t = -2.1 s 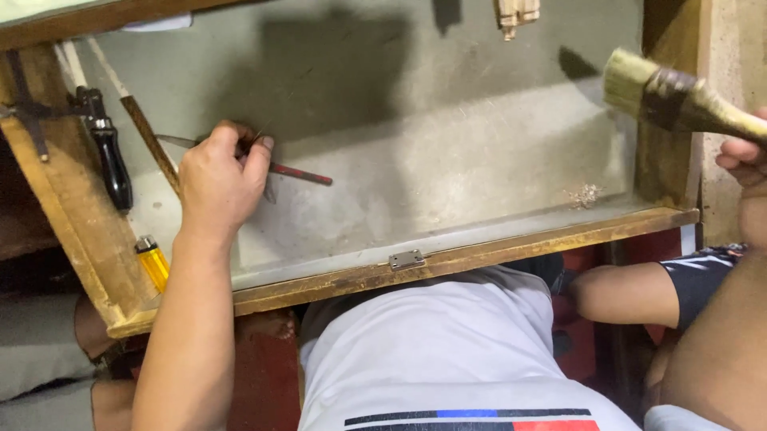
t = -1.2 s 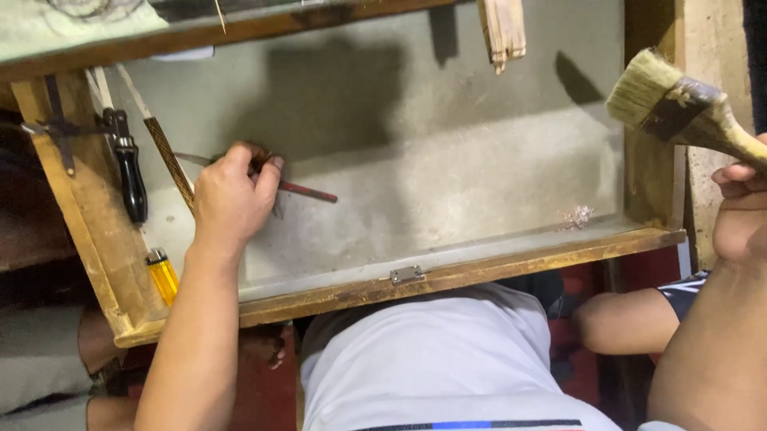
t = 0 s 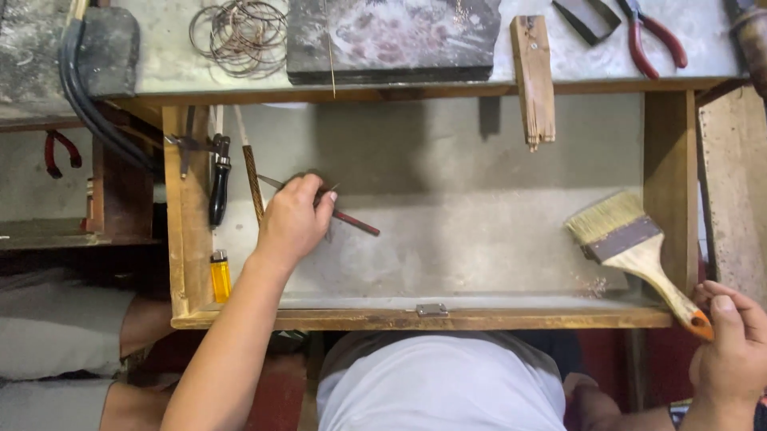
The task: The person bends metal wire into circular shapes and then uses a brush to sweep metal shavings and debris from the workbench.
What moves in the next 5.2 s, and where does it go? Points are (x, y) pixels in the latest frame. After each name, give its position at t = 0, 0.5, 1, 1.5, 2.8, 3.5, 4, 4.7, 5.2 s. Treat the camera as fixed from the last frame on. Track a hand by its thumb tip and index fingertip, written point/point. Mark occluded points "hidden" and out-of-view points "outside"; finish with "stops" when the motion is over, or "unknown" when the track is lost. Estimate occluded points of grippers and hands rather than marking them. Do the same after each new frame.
wide paintbrush with orange-tipped wooden handle: (635, 254) (636, 258) (660, 206) (703, 19) (663, 75) (588, 28) (630, 24) (656, 72) (591, 185)
thin straight metal wire: (328, 190) (337, 196) (337, 194) (343, 209) (341, 218) (338, 217) (342, 220) (342, 219) (329, 210)
left hand: (331, 195)/(319, 195) (332, 209)/(330, 201) (330, 212)/(330, 195) (310, 255)/(314, 233) (315, 259)/(317, 247) (312, 258)/(312, 248) (314, 260)/(316, 249) (314, 258)/(316, 248) (306, 257)/(310, 239)
right hand: (721, 301)/(715, 290) (682, 314)/(718, 300) (645, 189)/(658, 179) (646, 43)/outside (599, 116)/(580, 86) (558, 64)/(562, 63) (580, 70)/(583, 63) (597, 95)/(592, 80) (558, 163)/(569, 133)

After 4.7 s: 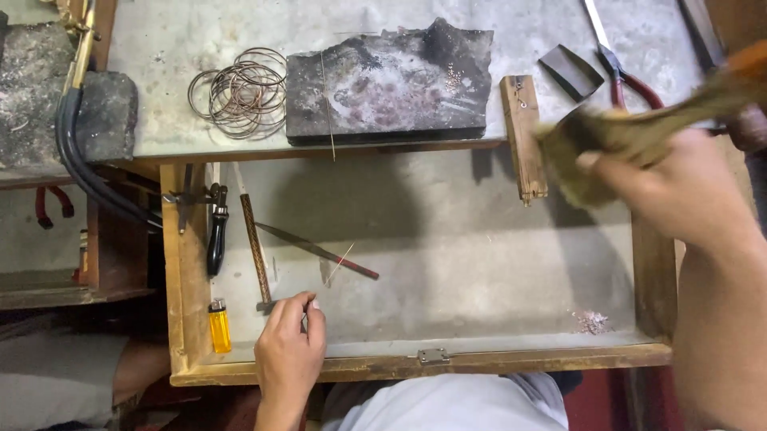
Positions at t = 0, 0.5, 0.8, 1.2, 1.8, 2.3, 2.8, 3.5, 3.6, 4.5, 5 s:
wide paintbrush with orange-tipped wooden handle: (635, 134) (581, 238) (580, 251) (629, 209) (623, 205) (569, 266) (603, 252) (590, 219) (587, 221) (623, 234) (605, 195)
thin straight metal wire: (338, 265) (324, 257) (320, 260) (311, 277) (313, 281) (326, 266) (320, 274) (323, 265) stops
left hand: (311, 306)/(313, 295) (303, 306)/(306, 287) (303, 306)/(302, 282) (309, 305)/(300, 285) (308, 305)/(302, 291) (358, 298)/(357, 283) (346, 313)/(345, 299) (346, 312)/(346, 300) stops
right hand: (582, 153)/(576, 136) (548, 217)/(557, 188) (539, 221)/(550, 198) (587, 222)/(609, 197) (567, 208)/(566, 181) (575, 303)/(577, 281) (626, 272)/(630, 248) (612, 237)/(614, 220) (608, 238)/(602, 220) (604, 255)/(595, 208) (609, 210)/(602, 179)

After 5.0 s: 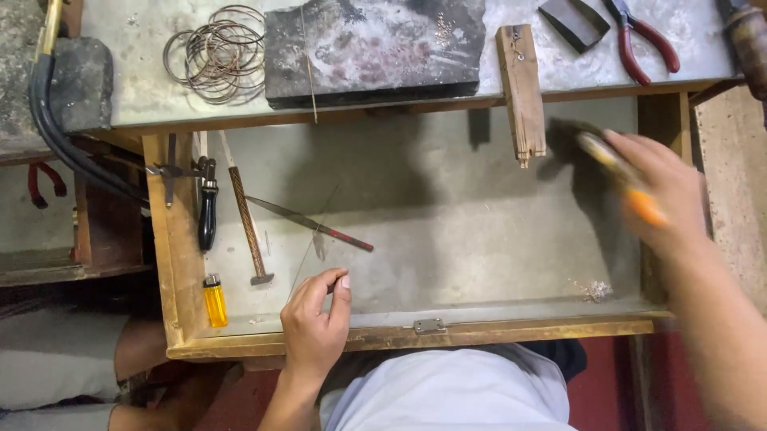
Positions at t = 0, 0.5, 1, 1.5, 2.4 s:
wide paintbrush with orange-tipped wooden handle: (609, 162) (571, 286) (490, 295) (453, 303) (588, 215)
right hand: (613, 177)/(606, 145) (537, 277)/(515, 268) (486, 279)/(457, 277) (432, 306)/(425, 294) (575, 233)/(565, 193)

